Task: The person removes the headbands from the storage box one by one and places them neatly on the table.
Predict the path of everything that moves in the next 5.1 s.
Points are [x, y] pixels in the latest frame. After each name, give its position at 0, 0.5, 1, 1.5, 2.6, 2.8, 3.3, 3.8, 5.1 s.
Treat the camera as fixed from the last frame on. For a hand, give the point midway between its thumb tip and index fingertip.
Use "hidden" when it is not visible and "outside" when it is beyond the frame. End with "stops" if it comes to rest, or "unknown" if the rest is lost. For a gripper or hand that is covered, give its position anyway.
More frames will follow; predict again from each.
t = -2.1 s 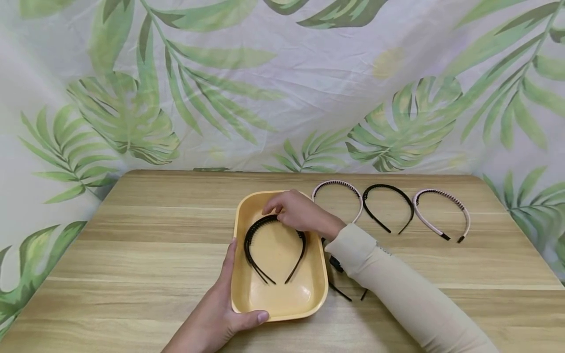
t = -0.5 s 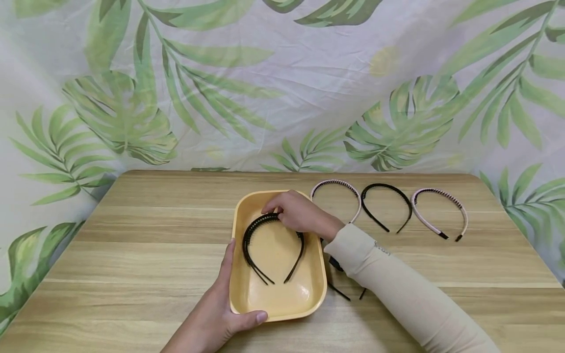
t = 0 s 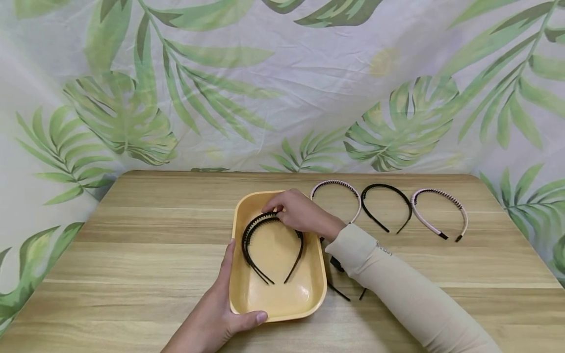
black toothed headband: [273, 245] [271, 244] [271, 242] [271, 242] [281, 241] [286, 240] [304, 239] [324, 238] [374, 251]
right hand: [261, 212] [260, 210] [260, 209] [262, 209] [273, 205] [278, 204] [295, 201] [315, 200] [356, 214]

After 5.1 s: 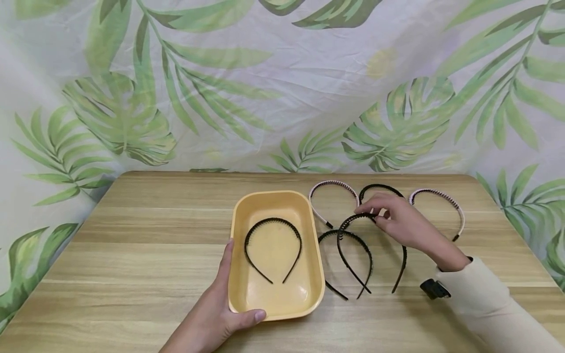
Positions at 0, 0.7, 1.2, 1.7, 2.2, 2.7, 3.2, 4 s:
black toothed headband: [372, 250] [391, 260] [401, 265] [407, 266] stops
right hand: [354, 214] [371, 225] [379, 230] [384, 231] [384, 232] [384, 233] [383, 234] [378, 226]

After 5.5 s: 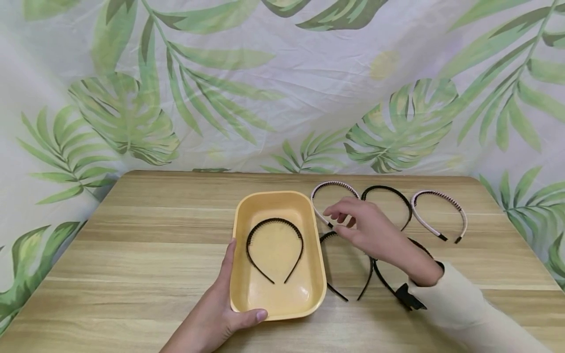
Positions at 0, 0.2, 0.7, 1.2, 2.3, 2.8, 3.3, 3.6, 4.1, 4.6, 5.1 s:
right hand: [319, 221] [306, 220] [289, 220] [276, 220] [265, 215] stops

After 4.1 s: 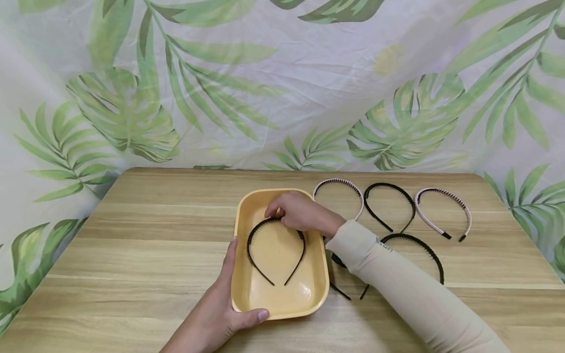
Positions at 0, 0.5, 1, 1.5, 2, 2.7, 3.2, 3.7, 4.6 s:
black toothed headband: [276, 250] [275, 250] [278, 248] [277, 247] [277, 245] [278, 241] [291, 233] [321, 230] [393, 244]
right hand: [266, 215] [265, 216] [264, 216] [262, 215] [262, 214] [264, 209] [277, 199] [305, 195] [377, 207]

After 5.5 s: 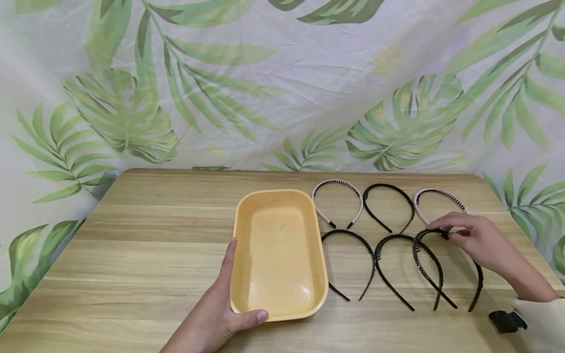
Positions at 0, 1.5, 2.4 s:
black toothed headband: [448, 268] [479, 281] [476, 279]
right hand: [426, 229] [452, 242] [450, 240]

